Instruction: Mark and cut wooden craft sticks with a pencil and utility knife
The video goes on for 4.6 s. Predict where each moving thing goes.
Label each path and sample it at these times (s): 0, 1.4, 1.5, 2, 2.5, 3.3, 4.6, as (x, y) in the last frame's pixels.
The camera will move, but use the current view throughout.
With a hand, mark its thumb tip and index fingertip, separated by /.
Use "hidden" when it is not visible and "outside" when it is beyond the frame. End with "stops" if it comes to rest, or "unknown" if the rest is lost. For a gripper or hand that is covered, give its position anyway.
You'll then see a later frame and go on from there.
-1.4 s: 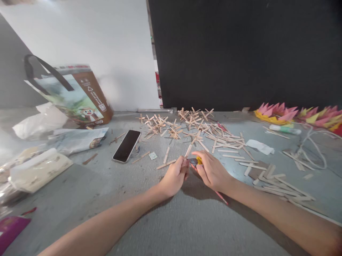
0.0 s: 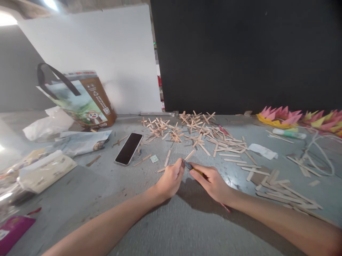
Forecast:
right hand: (192, 172)/(186, 173) (189, 171)/(185, 175) (189, 171)/(185, 175) (189, 172)/(186, 175) (189, 170)/(187, 176) (189, 169)/(190, 178) (188, 168)/(190, 177)

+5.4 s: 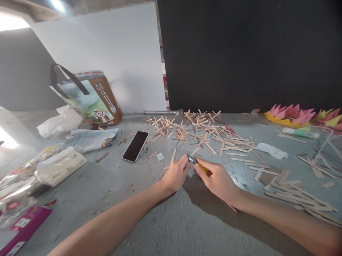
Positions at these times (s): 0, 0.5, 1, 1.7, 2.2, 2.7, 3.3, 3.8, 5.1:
yellow utility knife: (201, 166) (205, 166) (202, 169) (203, 168) (204, 172) (206, 175) (203, 170) stops
right hand: (195, 167)/(192, 164) (200, 166)/(195, 167) (196, 169)/(193, 173) (198, 166)/(195, 176) (198, 163)/(199, 177) (196, 161)/(192, 170) (196, 165)/(196, 177) (195, 168)/(198, 178) (195, 167)/(198, 180)

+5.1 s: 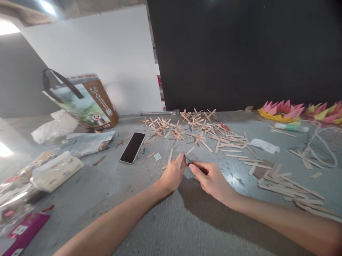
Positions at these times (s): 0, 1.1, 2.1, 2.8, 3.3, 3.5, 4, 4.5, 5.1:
wooden craft stick: (189, 152) (189, 151) (189, 153) (190, 153) (188, 152) (189, 153) (193, 163) (195, 164) (196, 165)
left hand: (185, 161)/(183, 167) (185, 161)/(180, 167) (185, 161)/(180, 167) (185, 161)/(183, 167) (184, 160)/(184, 166) (185, 160)/(186, 166) (188, 167)/(187, 170) (187, 173)/(186, 174) (186, 174)/(184, 175)
right hand: (191, 165)/(194, 178) (190, 166)/(192, 171) (191, 168)/(197, 178) (192, 162)/(191, 174) (191, 167)/(197, 166) (194, 167)/(199, 170) (204, 175)/(198, 168) (202, 181)/(195, 168) (202, 181)/(196, 169)

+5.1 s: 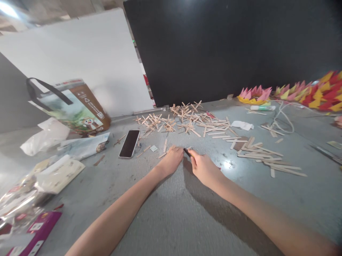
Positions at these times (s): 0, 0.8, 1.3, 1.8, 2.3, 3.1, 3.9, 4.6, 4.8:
yellow utility knife: (189, 154) (190, 155) (198, 162) (196, 158) (193, 157) (194, 159) (185, 150) (191, 156) (192, 155)
wooden craft stick: (188, 149) (188, 149) (188, 149) (187, 148) (187, 149) (189, 150) (176, 140) (180, 141) (180, 141)
left hand: (180, 158)/(178, 160) (180, 157)/(181, 159) (182, 156)/(181, 159) (182, 156)/(181, 160) (184, 156)/(181, 161) (184, 156)/(182, 160) (173, 146)/(175, 152) (174, 148)/(177, 153) (175, 149)/(177, 154)
right hand: (192, 160)/(188, 152) (194, 163)/(188, 151) (199, 168)/(191, 155) (200, 162)/(192, 152) (197, 161)/(190, 152) (199, 164)/(192, 153) (192, 159)/(181, 146) (195, 160)/(185, 149) (195, 159)/(185, 149)

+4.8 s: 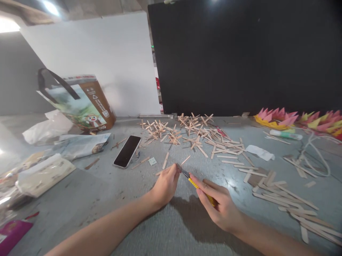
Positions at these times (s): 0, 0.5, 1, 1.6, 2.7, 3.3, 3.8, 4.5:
yellow utility knife: (197, 186) (196, 185) (194, 184) (194, 180) (201, 177) (200, 171) (198, 169) (197, 171)
wooden craft stick: (184, 161) (187, 161) (186, 161) (185, 159) (180, 157) stops
left hand: (177, 169)/(178, 176) (179, 170)/(182, 176) (179, 170)/(180, 178) (178, 168)/(176, 177) (179, 160)/(177, 172) (180, 160)/(181, 156) (180, 160)/(178, 164) (180, 163)/(180, 161)
right hand: (200, 191)/(189, 176) (200, 190)/(189, 176) (198, 189)/(188, 174) (199, 188)/(189, 173) (206, 185)/(198, 169) (202, 176)/(196, 166) (202, 172)/(196, 174) (202, 172)/(195, 175)

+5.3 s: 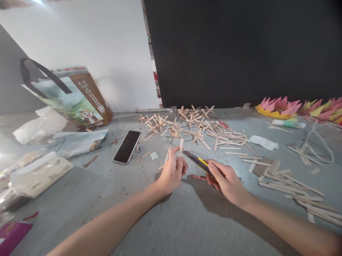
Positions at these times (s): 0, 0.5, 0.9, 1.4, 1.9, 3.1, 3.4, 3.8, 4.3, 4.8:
yellow utility knife: (202, 164) (201, 165) (202, 165) (205, 170) (209, 158) (203, 165) (203, 165) (203, 164) stops
wooden craft stick: (181, 148) (181, 149) (182, 149) (181, 147) (185, 149) (186, 148) (185, 148) (184, 147) (187, 149) (190, 151)
red patterned pencil: (201, 178) (201, 178) (201, 178) (203, 188) (209, 174) hidden hidden hidden hidden hidden
left hand: (183, 157)/(183, 153) (182, 159)/(183, 152) (182, 160)/(184, 151) (184, 156)/(187, 153) (187, 156)/(190, 160) (184, 151)/(183, 158) (183, 152)/(183, 155) (183, 151)/(181, 159) (187, 154)/(183, 163) (189, 158)/(188, 165)
right hand: (208, 165)/(201, 171) (207, 166)/(201, 173) (207, 165)/(199, 172) (206, 162)/(205, 175) (213, 157)/(208, 164) (203, 168)/(197, 160) (202, 168)/(197, 160) (203, 167)/(196, 158) (207, 162)/(197, 157) (208, 163)/(199, 159)

